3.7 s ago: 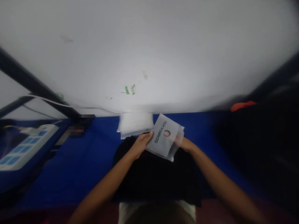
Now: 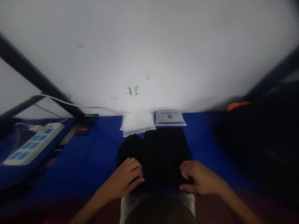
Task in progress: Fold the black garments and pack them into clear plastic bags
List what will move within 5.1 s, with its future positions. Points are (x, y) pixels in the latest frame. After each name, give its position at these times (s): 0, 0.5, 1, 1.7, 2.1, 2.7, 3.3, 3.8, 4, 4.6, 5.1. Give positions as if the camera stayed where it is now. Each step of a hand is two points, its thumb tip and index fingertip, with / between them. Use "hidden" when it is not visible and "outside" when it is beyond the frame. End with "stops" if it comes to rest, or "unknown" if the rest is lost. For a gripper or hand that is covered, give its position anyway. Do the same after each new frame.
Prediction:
black fabric garment: (158, 161) (157, 163) (158, 160) (160, 155) (160, 163) (154, 165) (152, 164) (178, 172) (175, 163) (178, 154) (167, 142)
left hand: (143, 180)/(141, 179) (127, 179)/(131, 180) (131, 143)/(130, 142) (148, 134)/(148, 133) (144, 160)/(147, 160) (119, 157)/(117, 151) (121, 155)/(114, 167) (173, 166)/(169, 169) (164, 158)/(159, 163) (173, 158)/(172, 140) (161, 135)/(159, 128)
right hand: (182, 188)/(187, 182) (194, 181)/(194, 181) (184, 143)/(182, 141) (182, 133)/(179, 133) (194, 160)/(190, 160) (183, 155)/(183, 156) (178, 153)/(178, 155) (163, 149)/(163, 152) (181, 145)/(178, 145) (182, 156)/(183, 129) (173, 153)/(166, 144)

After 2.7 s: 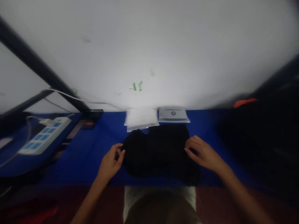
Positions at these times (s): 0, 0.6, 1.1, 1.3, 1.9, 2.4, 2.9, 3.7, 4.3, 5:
black fabric garment: (158, 158) (156, 157) (180, 163) (177, 155) (180, 146) (171, 135) (169, 126) (167, 130) (166, 132) (168, 139)
frosted ROCKBROS plastic bag: (142, 119) (142, 119) (142, 119) (142, 119) (142, 119) (142, 119) (142, 118) (144, 120) (146, 129) (156, 133)
left hand: (124, 150)/(122, 145) (126, 149)/(119, 159) (176, 160)/(172, 163) (168, 153)/(163, 157) (177, 153)/(176, 136) (165, 130)/(163, 123) (143, 128)/(143, 125) (147, 127)/(147, 117) (156, 133)/(157, 134) (164, 141)/(163, 142)
right hand: (186, 150)/(186, 152) (181, 148)/(182, 151) (167, 144)/(166, 146) (185, 141)/(182, 140) (186, 151)/(187, 125) (177, 148)/(170, 140) (172, 131)/(172, 126) (171, 137)/(170, 128) (168, 138)/(165, 132) (170, 145)/(165, 140)

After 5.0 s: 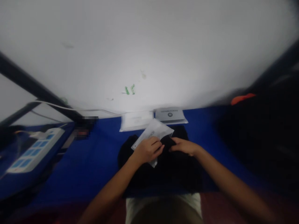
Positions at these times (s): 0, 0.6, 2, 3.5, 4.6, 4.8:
black fabric garment: (167, 143) (170, 139) (164, 142) (163, 147) (159, 124) (163, 125)
frosted ROCKBROS plastic bag: (152, 138) (151, 134) (159, 139) (165, 146) (159, 124) (163, 125)
left hand: (162, 146)/(161, 147) (162, 154)/(159, 152) (165, 150)/(164, 142) (164, 143)/(163, 140) (136, 132)/(150, 125) (159, 142)/(160, 135)
right hand: (169, 150)/(163, 144) (170, 135)/(169, 130) (166, 133)/(164, 131) (163, 147)/(161, 143) (168, 141)/(170, 144) (167, 142)/(167, 144)

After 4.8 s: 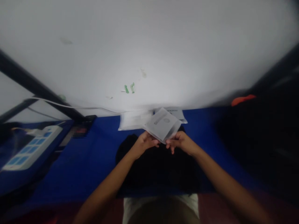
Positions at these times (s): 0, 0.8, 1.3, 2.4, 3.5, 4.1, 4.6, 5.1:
frosted ROCKBROS plastic bag: (162, 125) (157, 128) (162, 128) (168, 114) stops
black fabric garment: (158, 164) (158, 164) (158, 164) (158, 164) (157, 161) (156, 159) (158, 156) (161, 153)
left hand: (158, 142)/(159, 134) (160, 141)/(156, 145) (156, 141)/(159, 143) (162, 148)/(157, 155) (134, 188)/(136, 181) (126, 169)/(128, 168) (132, 143)/(129, 138) (149, 134)/(147, 128)
right hand: (166, 142)/(166, 144) (167, 131)/(169, 137) (183, 120)/(183, 122) (174, 120)/(161, 112) (191, 193)/(188, 181) (200, 187)/(206, 182) (186, 143)/(187, 142) (182, 132)/(179, 127)

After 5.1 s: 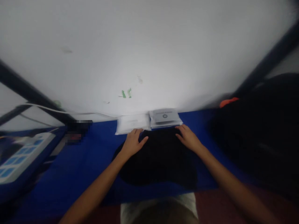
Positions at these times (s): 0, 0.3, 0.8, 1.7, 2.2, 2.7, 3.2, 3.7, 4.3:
black fabric garment: (158, 156) (157, 155) (155, 165) (169, 168) (173, 157) (168, 149) (159, 142) stops
left hand: (146, 137)/(144, 131) (144, 137)/(144, 137) (128, 160)/(129, 155) (161, 168)/(159, 168) (165, 155)/(157, 145) (167, 149)/(164, 135) (135, 131)/(138, 128) (127, 131)/(129, 129) (128, 130)/(129, 129)
right hand: (177, 134)/(174, 129) (179, 135)/(176, 135) (186, 165)/(183, 166) (158, 149)/(159, 151) (188, 154)/(191, 155) (175, 165)/(160, 146) (168, 150)/(162, 144) (167, 150)/(163, 145) (168, 152)/(163, 147)

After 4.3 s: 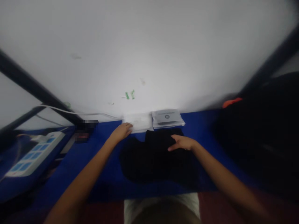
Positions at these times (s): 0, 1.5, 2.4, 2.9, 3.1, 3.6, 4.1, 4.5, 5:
frosted ROCKBROS plastic bag: (137, 122) (148, 127) (142, 133) (145, 139) (144, 139) (147, 140) (148, 142) (149, 137) (150, 137)
left hand: (131, 130)/(133, 129) (140, 138)/(142, 130) (149, 144)/(145, 146) (156, 151)/(151, 155) (155, 153)/(152, 157) (157, 159)/(153, 158) (160, 170)/(157, 164) (159, 160)/(160, 155) (159, 156)/(157, 155)
right hand: (170, 152)/(165, 147) (168, 151)/(166, 146) (165, 147)/(161, 144) (159, 150)/(155, 141) (160, 144)/(157, 136) (162, 145)/(158, 138) (162, 138)/(160, 133) (165, 139)/(161, 130) (163, 144)/(162, 126)

